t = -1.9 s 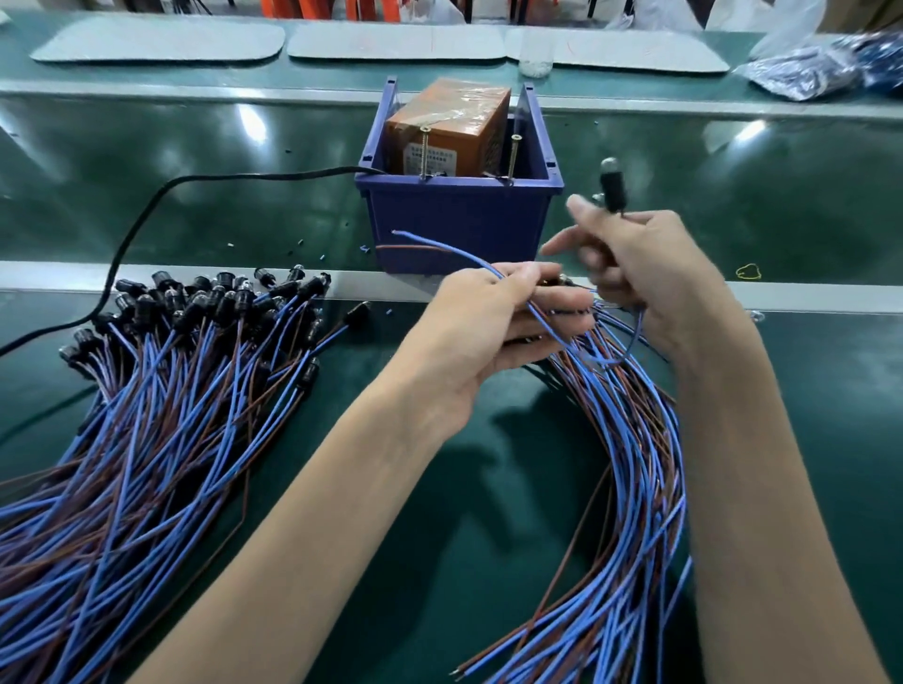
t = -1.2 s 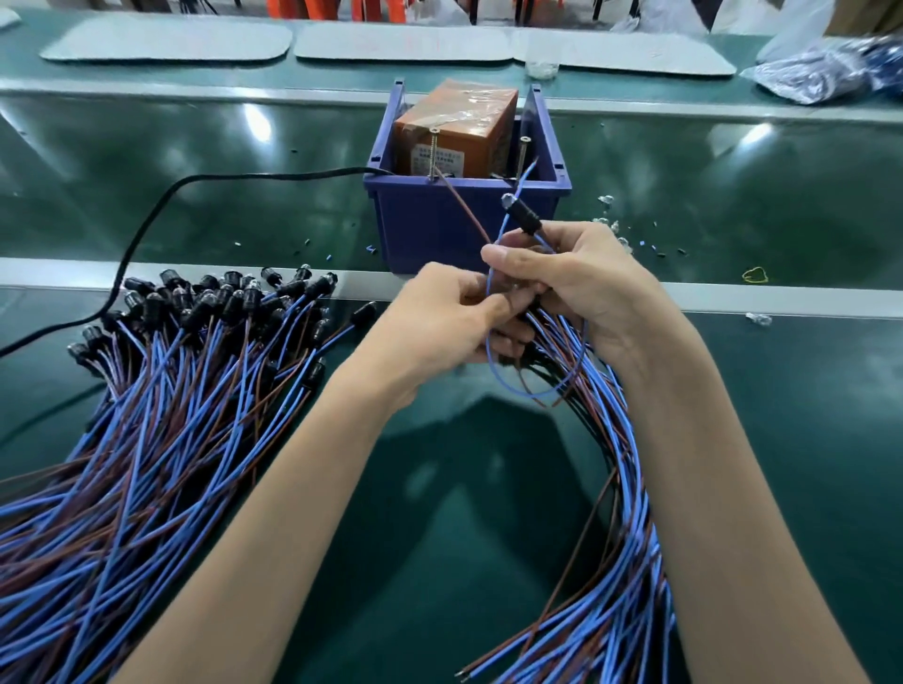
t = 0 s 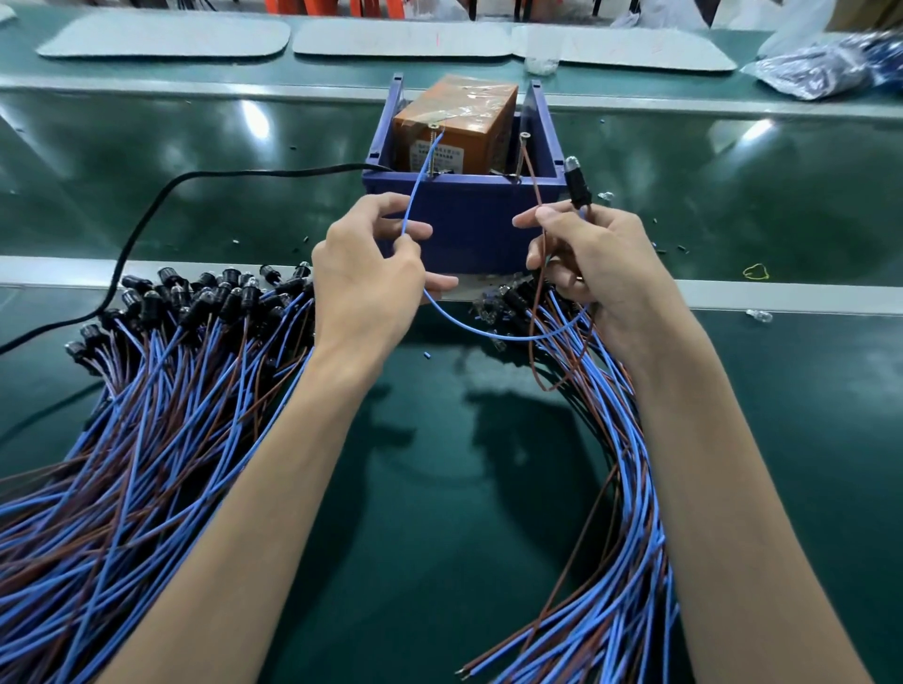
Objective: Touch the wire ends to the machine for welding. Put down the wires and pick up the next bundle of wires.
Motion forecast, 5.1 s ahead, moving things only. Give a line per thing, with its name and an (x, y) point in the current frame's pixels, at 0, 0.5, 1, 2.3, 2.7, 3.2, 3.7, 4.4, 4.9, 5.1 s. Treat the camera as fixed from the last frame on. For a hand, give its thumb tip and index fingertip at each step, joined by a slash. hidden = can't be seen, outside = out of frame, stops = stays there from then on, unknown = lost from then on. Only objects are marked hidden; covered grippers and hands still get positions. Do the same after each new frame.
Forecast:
small bulb with blue and brown wires: (525, 338) (526, 335) (527, 336) (565, 407) (554, 383) (612, 406) (611, 400) hidden hidden hidden
small bulb with blue and brown wires: hidden hidden hidden hidden hidden hidden hidden (305, 366) (395, 376) (409, 371)
left hand: (395, 238)/(417, 204) (383, 237)/(398, 193) (382, 238)/(397, 193) (478, 406)/(434, 436) (574, 398)/(524, 402) (650, 552)/(595, 534) (357, 352)/(298, 337) (475, 245)/(467, 228) (541, 265)/(567, 267) (526, 259)/(566, 267)
right hand: (538, 213)/(515, 224) (542, 220)/(521, 225) (543, 220)/(521, 225) (604, 178)/(562, 259) (541, 280)/(551, 282) (535, 304)/(554, 301) (531, 290)/(577, 299) (462, 236)/(458, 272) (484, 231)/(488, 225) (490, 222)/(486, 233)

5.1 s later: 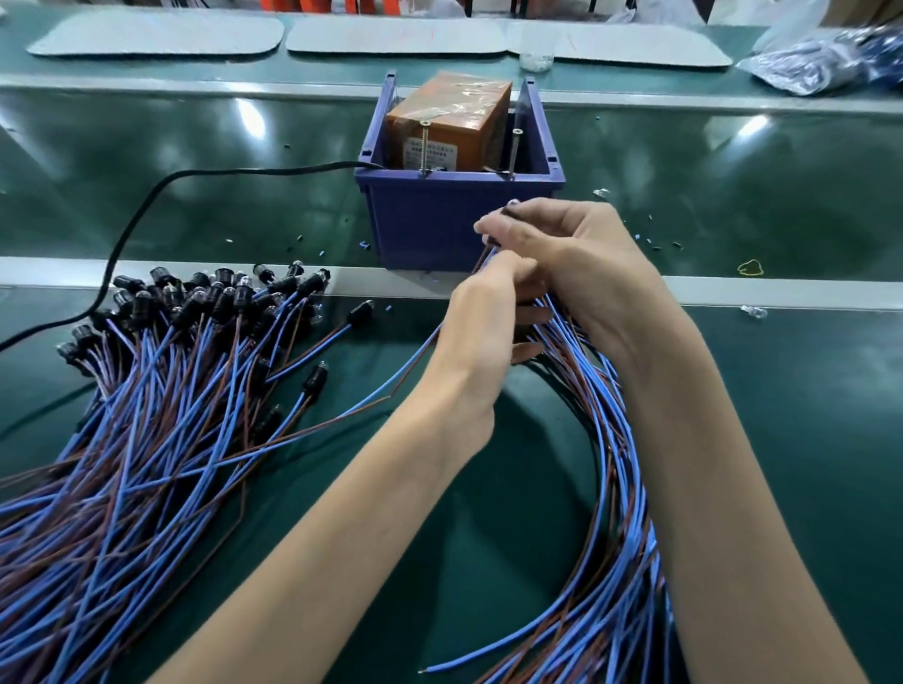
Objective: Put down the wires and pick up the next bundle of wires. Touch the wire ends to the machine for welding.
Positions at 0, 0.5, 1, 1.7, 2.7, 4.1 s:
small bulb with blue and brown wires: (402, 369) (457, 290) (541, 365) (532, 388) (537, 338) (538, 345)
left hand: (519, 257)/(558, 264) (372, 284)/(409, 261) (433, 241)/(478, 231) (477, 258)/(504, 261) (396, 236)/(406, 209) (425, 242)/(446, 216)
right hand: (482, 219)/(479, 230) (585, 196)/(571, 176) (602, 189)/(586, 174) (514, 218)/(526, 224) (549, 198)/(537, 188) (545, 209)/(535, 209)

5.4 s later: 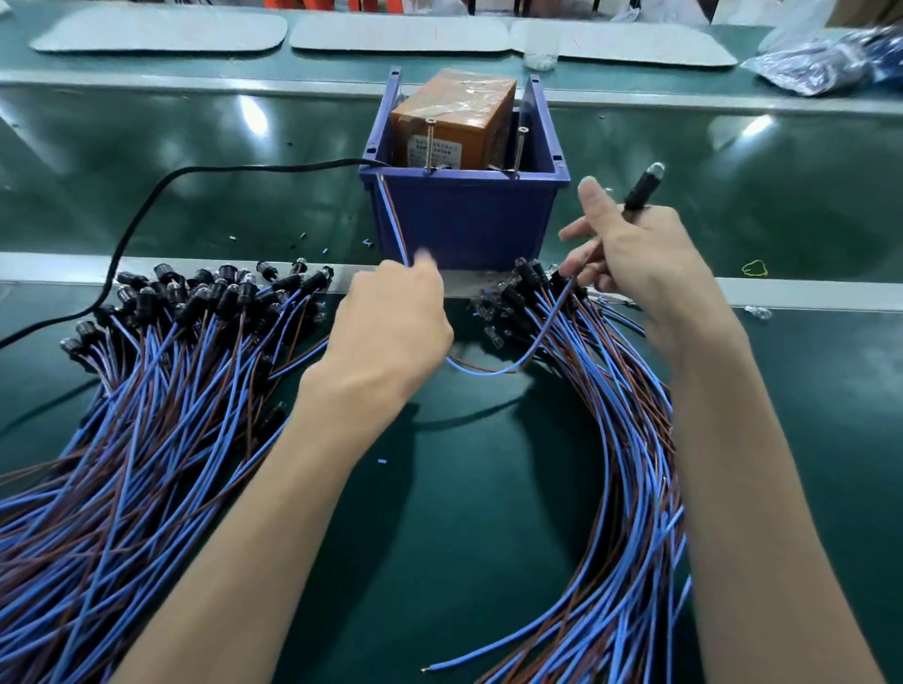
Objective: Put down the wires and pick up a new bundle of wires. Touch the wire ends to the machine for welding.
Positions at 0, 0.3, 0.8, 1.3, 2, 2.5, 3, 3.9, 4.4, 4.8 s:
small bulb with blue and brown wires: (511, 368) (604, 417) (608, 419) (617, 427) hidden hidden hidden hidden hidden hidden
small bulb with blue and brown wires: (241, 474) (241, 474) (241, 474) (250, 466) (401, 338) (497, 260) (564, 359) (546, 350) (543, 337) (539, 347)
left hand: (416, 297)/(420, 273) (574, 473)/(503, 504) (624, 598)/(558, 601) (335, 394)/(297, 384) (529, 217)/(559, 291) (393, 237)/(422, 219) (506, 242)/(530, 239) (416, 238)/(432, 184) (401, 248)/(419, 206) (405, 249)/(419, 206)
right hand: (581, 180)/(563, 239) (536, 260)/(536, 267) (547, 316)/(551, 317) (519, 282)/(545, 298) (501, 207)/(486, 243) (622, 152)/(596, 189) (549, 198)/(541, 219) (550, 211)/(556, 214) (562, 219)/(545, 200) (549, 221)/(524, 208)

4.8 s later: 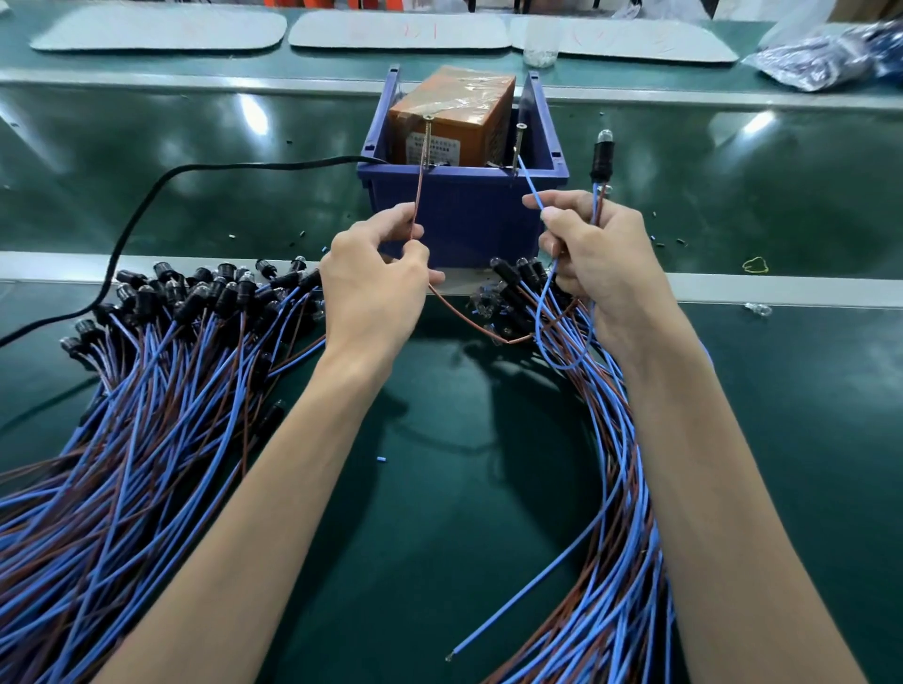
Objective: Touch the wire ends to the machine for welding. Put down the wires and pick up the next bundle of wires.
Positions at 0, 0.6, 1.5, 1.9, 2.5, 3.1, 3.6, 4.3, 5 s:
small bulb with blue and brown wires: (538, 343) (544, 349) (549, 355) (546, 354) (544, 346) (544, 337) (540, 330) (548, 324) (558, 386)
left hand: (404, 246)/(418, 203) (427, 244)/(438, 204) (444, 250)/(461, 209) (427, 241)/(442, 205) (413, 235)/(416, 202) (390, 226)/(395, 196) (388, 226)/(392, 199) (389, 224)/(391, 196) (472, 337)/(442, 355)
right hand: (549, 218)/(523, 204) (546, 220)/(521, 208) (542, 218)/(514, 207) (537, 218)/(508, 206) (537, 214)/(511, 201) (543, 212)/(514, 200) (562, 218)/(535, 206) (574, 217)/(547, 205) (628, 135)/(564, 215)

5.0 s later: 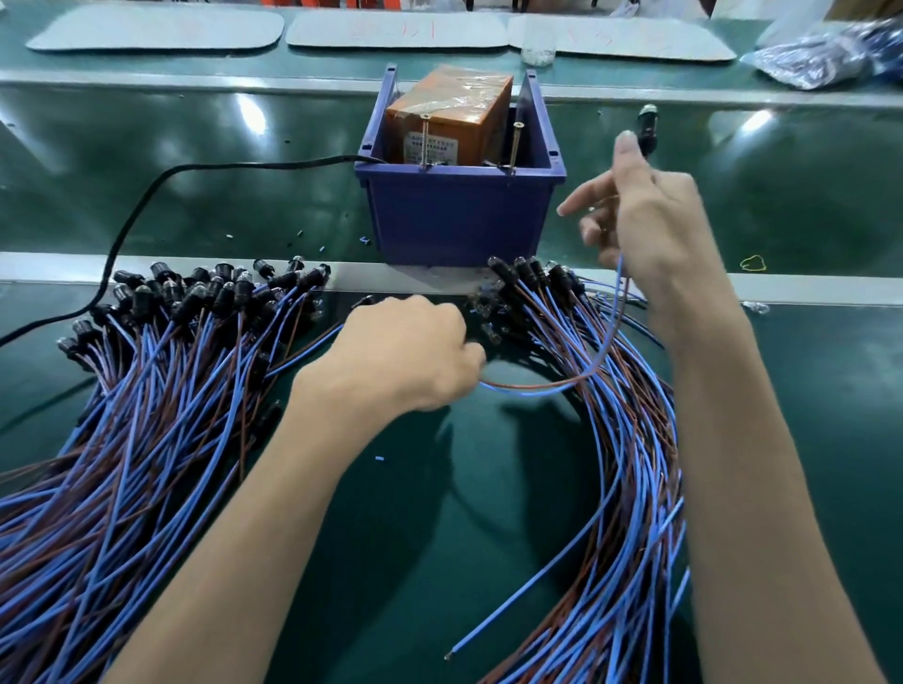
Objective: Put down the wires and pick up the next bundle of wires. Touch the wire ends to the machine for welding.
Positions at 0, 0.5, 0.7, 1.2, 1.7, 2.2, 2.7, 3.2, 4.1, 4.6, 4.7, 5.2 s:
small bulb with blue and brown wires: (553, 386) (613, 421) (617, 420) (612, 418) hidden hidden hidden hidden hidden hidden hidden hidden
small bulb with blue and brown wires: (288, 362) (288, 362) (288, 362) (294, 358) (231, 394) (346, 346) (473, 258) (561, 325) (553, 358) (543, 316) (542, 306) (548, 300)
left hand: (468, 337)/(438, 355) (567, 478)/(530, 488) (601, 516)/(537, 537) (376, 336)/(344, 315) (383, 301)/(372, 308) (520, 209)/(525, 260) (391, 253)/(430, 238) (499, 236)/(493, 242) (469, 223)/(469, 221) (371, 230)/(380, 227) (362, 220)/(371, 213) (392, 209)/(397, 172)
right hand: (624, 134)/(560, 214) (523, 232)/(527, 283) (522, 278)/(543, 286) (525, 327)/(547, 317) (480, 258)/(493, 280) (527, 135)/(504, 192) (629, 145)/(620, 147) (603, 144)/(572, 173) (517, 215)/(518, 232) (550, 211)/(530, 190) (566, 207)/(544, 181) (589, 194)/(569, 176)

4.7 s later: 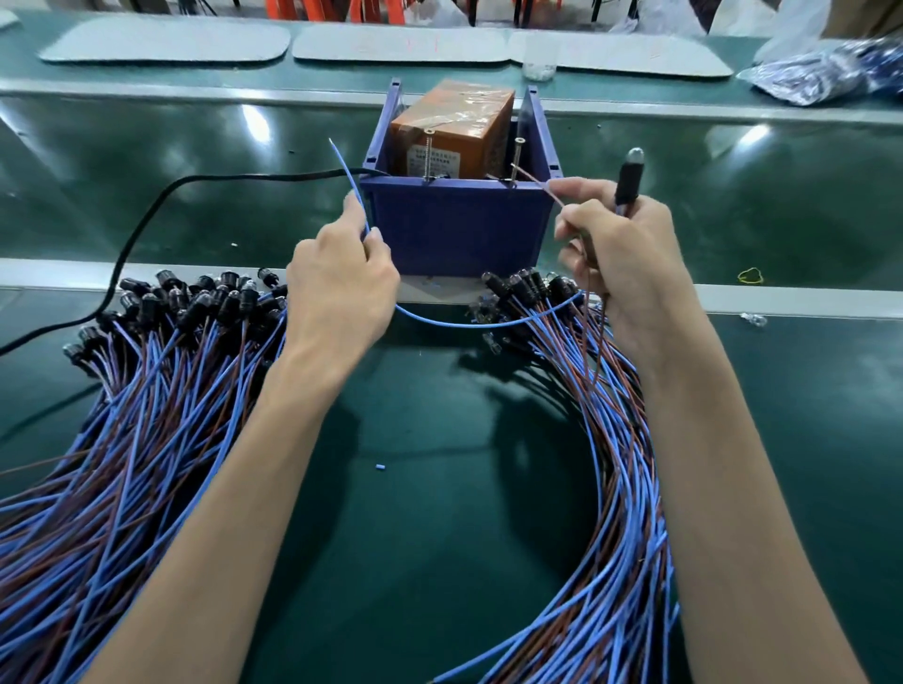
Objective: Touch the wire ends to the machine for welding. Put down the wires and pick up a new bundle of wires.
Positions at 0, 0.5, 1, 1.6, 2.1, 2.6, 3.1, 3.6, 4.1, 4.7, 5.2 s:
small bulb with blue and brown wires: (543, 316) (548, 310) (546, 327) (546, 339) (547, 341) (547, 342) (548, 345) (544, 378) (574, 428) (612, 439) (617, 440)
left hand: (367, 231)/(376, 224) (397, 220)/(402, 184) (384, 255)/(409, 202) (401, 244)/(422, 195) (402, 249)/(426, 197) (403, 247)/(429, 197) (424, 241)/(433, 177) (483, 262)/(470, 156) (529, 439)/(462, 483) (586, 516)/(528, 527) (298, 312)/(280, 295)
right hand: (566, 219)/(545, 194) (589, 207)/(570, 190) (567, 209)/(548, 193) (559, 209)/(535, 194) (552, 211)/(538, 201) (552, 211)/(540, 203) (554, 211)/(530, 199) (519, 189)/(484, 218) (575, 205)/(570, 258) (533, 335)/(553, 318) (520, 287)/(545, 297)

